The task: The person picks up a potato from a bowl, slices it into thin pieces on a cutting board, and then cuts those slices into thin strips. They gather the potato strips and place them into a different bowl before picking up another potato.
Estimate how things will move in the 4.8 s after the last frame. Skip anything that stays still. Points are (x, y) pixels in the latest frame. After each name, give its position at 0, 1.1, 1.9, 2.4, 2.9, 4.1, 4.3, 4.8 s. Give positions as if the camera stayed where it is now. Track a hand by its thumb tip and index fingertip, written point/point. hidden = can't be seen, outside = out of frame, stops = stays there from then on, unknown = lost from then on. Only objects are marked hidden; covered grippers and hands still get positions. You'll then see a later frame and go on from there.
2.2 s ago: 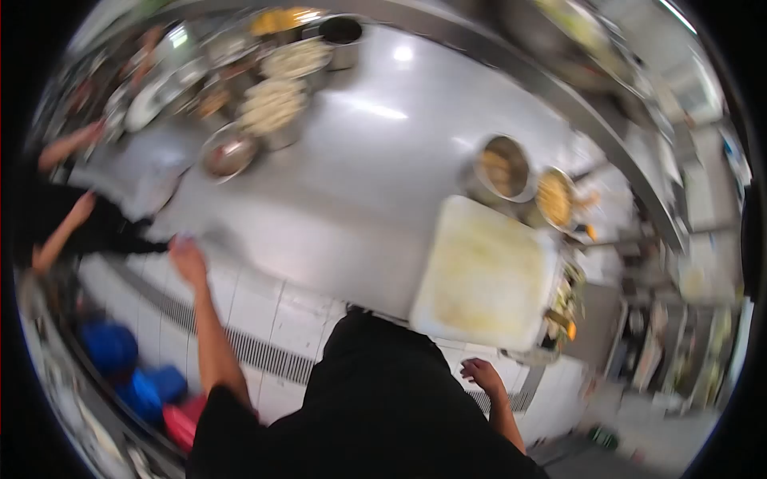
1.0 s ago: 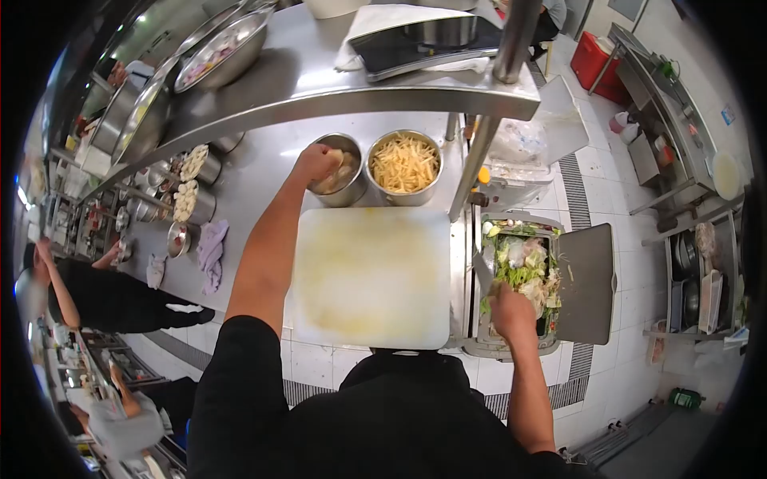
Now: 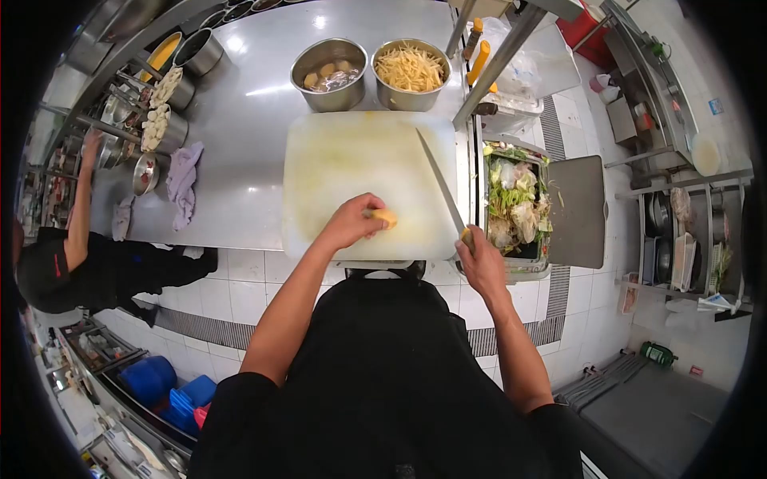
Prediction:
chef's knife with yellow handle: (447, 195) (424, 218) (412, 221) (408, 214) (385, 189) (415, 228) (389, 197) (413, 227)
peeled yellow potato: (383, 218) (395, 211) (395, 212) (398, 209) stops
right hand: (460, 240)/(469, 226) (442, 260)/(449, 249) (438, 264)/(447, 258) (436, 257)/(445, 250) (410, 229)/(418, 225) (445, 274)/(455, 266) (414, 241)/(421, 235) (439, 271)/(449, 263)

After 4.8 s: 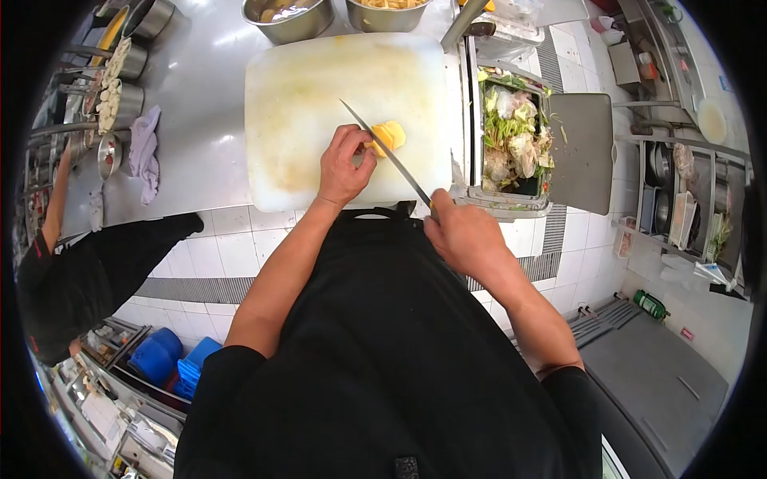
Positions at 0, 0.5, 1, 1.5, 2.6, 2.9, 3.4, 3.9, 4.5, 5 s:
chef's knife with yellow handle: (398, 164) (381, 144) (358, 120) (360, 121) (381, 150) (359, 129) (383, 157) (365, 138) (348, 125) (442, 127)
peeled yellow potato: (383, 140) (384, 139) (383, 138) (384, 137) (382, 137) (381, 138) (381, 136) (382, 136) (382, 136) (396, 131)
left hand: (370, 147)/(369, 136) (369, 145)/(368, 135) (370, 146)/(368, 135) (369, 147)/(368, 137) (366, 146)/(366, 139) (366, 146)/(366, 141) (365, 147)/(365, 142) (364, 148)/(364, 143) (361, 147)/(360, 142) (402, 140)/(402, 112)
right hand: (431, 218)/(443, 207) (413, 194)/(425, 183) (390, 167)/(399, 157) (389, 170)/(399, 162) (415, 198)/(427, 189) (389, 177)/(398, 170) (416, 208)/(429, 196) (402, 187)/(411, 178) (376, 169)/(386, 159) (451, 175)/(463, 172)

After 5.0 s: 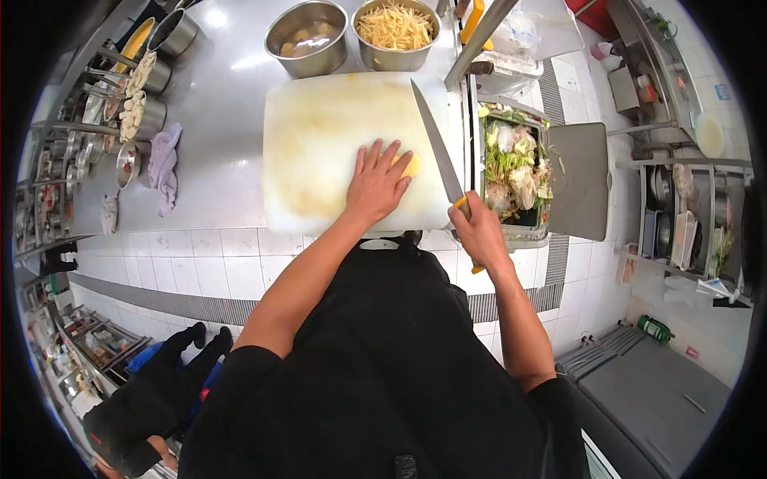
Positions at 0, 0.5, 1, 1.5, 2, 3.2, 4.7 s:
chef's knife with yellow handle: (443, 162) (421, 176) (431, 164) (428, 169) (421, 157) (420, 154) (390, 166)
peeled yellow potato: (401, 165) (403, 167) (407, 169) (405, 187) (401, 190) (382, 193) (394, 192)
left hand: (407, 173)/(408, 148) (413, 175)/(401, 140) (411, 174)/(408, 151) (409, 193)/(410, 167) (406, 195)/(406, 177) (357, 178)/(357, 159) (388, 193)/(395, 179)
right hand: (451, 206)/(462, 204) (441, 220)/(449, 204) (446, 216)/(454, 200) (445, 220)/(452, 205) (438, 210)/(446, 196) (442, 208)/(452, 188) (414, 216)/(428, 209)

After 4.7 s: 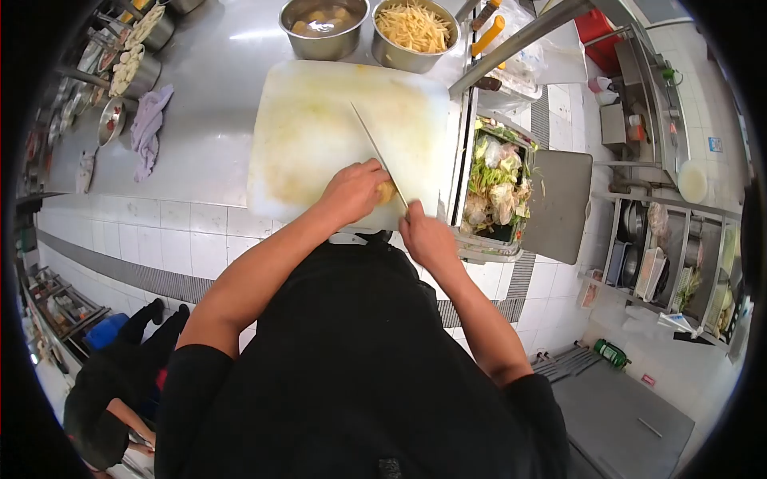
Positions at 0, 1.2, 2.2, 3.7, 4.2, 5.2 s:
chef's knife with yellow handle: (383, 164) (384, 164) (391, 190) (380, 169) (382, 181) (377, 150)
left hand: (377, 190)/(386, 178) (373, 186)/(381, 176) (373, 189)/(379, 178) (366, 190)/(371, 177) (368, 192)/(374, 179) (362, 191)/(368, 175)
right hand: (400, 218)/(414, 213) (404, 212)/(418, 206) (408, 243)/(425, 240) (398, 225)/(412, 215) (400, 231)/(414, 226) (394, 206)/(408, 195)

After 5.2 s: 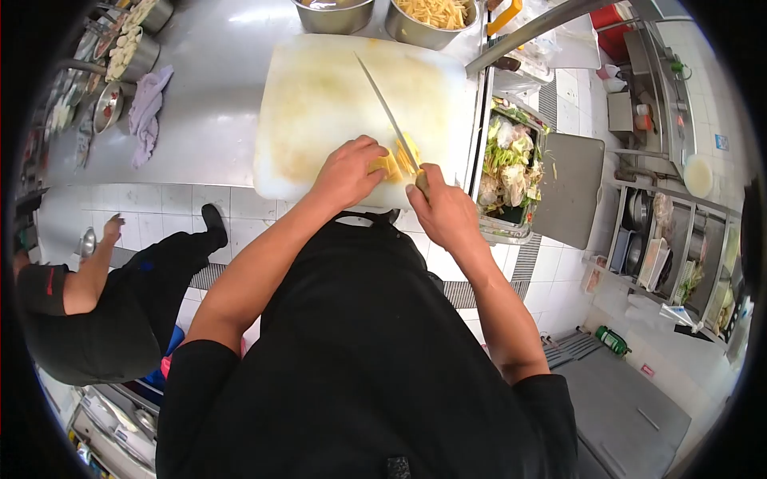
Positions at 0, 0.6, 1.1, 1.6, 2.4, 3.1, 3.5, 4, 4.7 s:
chef's knife with yellow handle: (395, 126) (396, 159) (381, 138) (387, 156) (384, 147) (383, 157) (385, 159) (383, 159) (377, 145)
right hand: (413, 185)/(427, 173) (416, 210)/(431, 204) (403, 191)/(418, 186) (405, 210)/(419, 207) (407, 204)/(422, 197) (401, 212)/(415, 205) (406, 214)/(421, 207) (402, 217)/(416, 211) (397, 203)/(412, 191)

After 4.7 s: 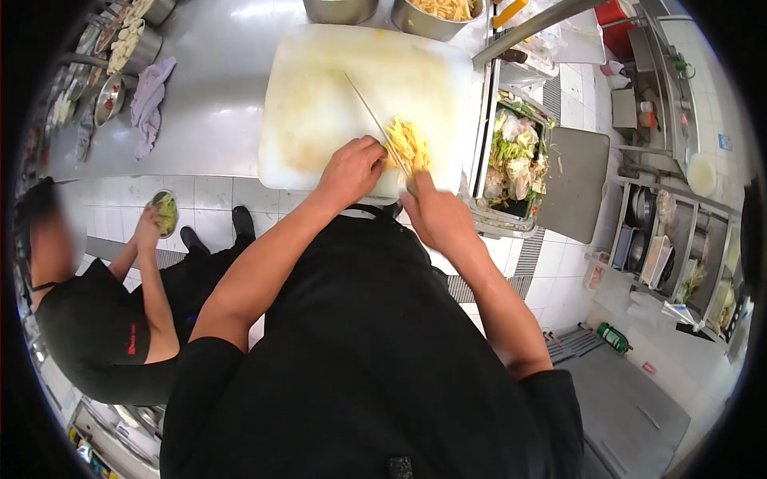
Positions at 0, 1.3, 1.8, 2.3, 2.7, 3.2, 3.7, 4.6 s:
chef's knife with yellow handle: (385, 134) (382, 127) (379, 140) (370, 128) (369, 131) (427, 114) (455, 187) outside
peeled yellow potato: (406, 147) (404, 145) (404, 147) (404, 148) (405, 148) (402, 147) (416, 151) outside
left hand: (381, 161)/(382, 155) (375, 162)/(376, 154) (377, 161)/(378, 156) (373, 163)/(374, 159) (369, 161)/(369, 159) (394, 178)/(391, 143) (428, 151)/(409, 111) outside
right hand: (404, 193)/(419, 180) (401, 184)/(416, 177) (399, 197)/(415, 189) (389, 180)/(404, 176) (387, 185)/(404, 180) (427, 158)/(422, 157) (461, 229)/(453, 233) (486, 25)/(496, 31)

